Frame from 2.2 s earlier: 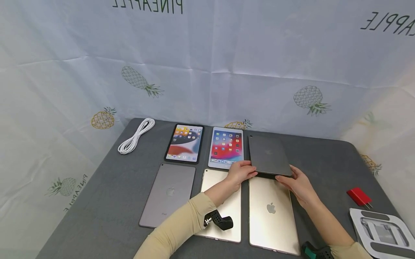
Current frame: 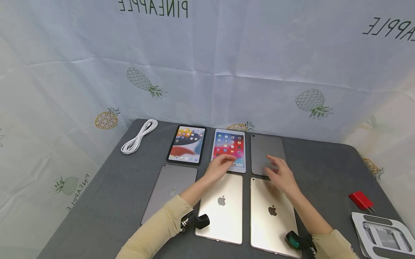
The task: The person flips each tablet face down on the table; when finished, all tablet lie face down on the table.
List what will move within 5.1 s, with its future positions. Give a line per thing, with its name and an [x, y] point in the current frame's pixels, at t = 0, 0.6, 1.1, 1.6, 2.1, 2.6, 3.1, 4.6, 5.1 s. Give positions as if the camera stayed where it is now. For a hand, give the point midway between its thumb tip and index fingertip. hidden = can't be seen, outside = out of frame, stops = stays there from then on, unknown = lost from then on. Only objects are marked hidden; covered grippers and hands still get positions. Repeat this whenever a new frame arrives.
small gold tablet with white bezel: [229, 150] [229, 150] [229, 150] [228, 150] [229, 149] [227, 146] [222, 145] [241, 142] [240, 145]
left hand: [236, 161] [212, 159] [209, 159] [209, 157] [208, 156] [209, 156] [207, 152] [237, 161] [225, 159]
right hand: [268, 164] [249, 165] [247, 167] [248, 164] [250, 163] [246, 161] [237, 162] [242, 149] [251, 152]

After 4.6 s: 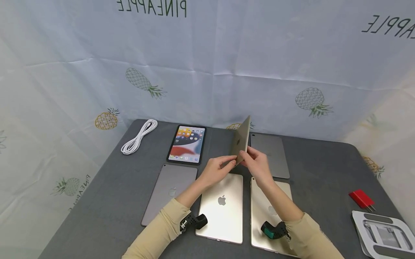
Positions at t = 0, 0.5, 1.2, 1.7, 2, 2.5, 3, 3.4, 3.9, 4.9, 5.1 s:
small gold tablet with white bezel: [241, 141] [240, 144] [232, 148] stops
left hand: [237, 161] [225, 158] [215, 156] [214, 159] [214, 160] [214, 160] [215, 161] [213, 161] [197, 155] [170, 150] [170, 150]
right hand: [242, 149] [251, 152] [248, 160] [245, 162] [243, 164] [243, 164] [243, 165] [242, 164] [222, 158] [199, 158] [198, 159]

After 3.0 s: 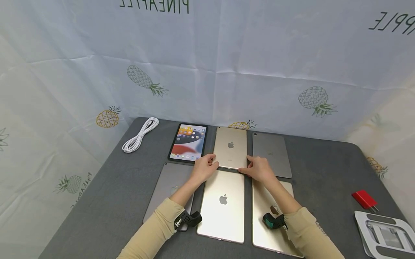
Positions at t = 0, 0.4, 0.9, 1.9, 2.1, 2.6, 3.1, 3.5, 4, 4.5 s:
small dark gray tablet with black bezel: [188, 142] [188, 142] [188, 142] [189, 142] [189, 142] [188, 142] [188, 141] [190, 136] [195, 133] [200, 133]
left hand: [216, 160] [215, 160] [198, 154] [171, 148] [172, 149] [170, 146] [169, 144] [171, 139] [182, 135] [195, 137]
right hand: [245, 164] [244, 164] [223, 157] [201, 157] [200, 158] [199, 158] [199, 158] [198, 157] [199, 155] [197, 138]

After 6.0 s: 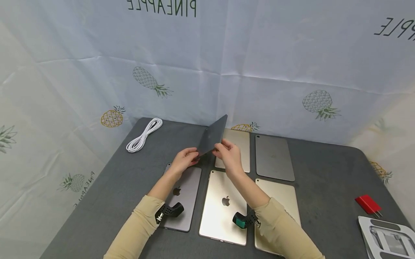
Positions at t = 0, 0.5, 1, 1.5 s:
small dark gray tablet with black bezel: [212, 136] [204, 140] [198, 141] [194, 143]
left hand: [196, 152] [186, 148] [178, 150] [173, 152]
right hand: [218, 143] [215, 155] [210, 155] [205, 157]

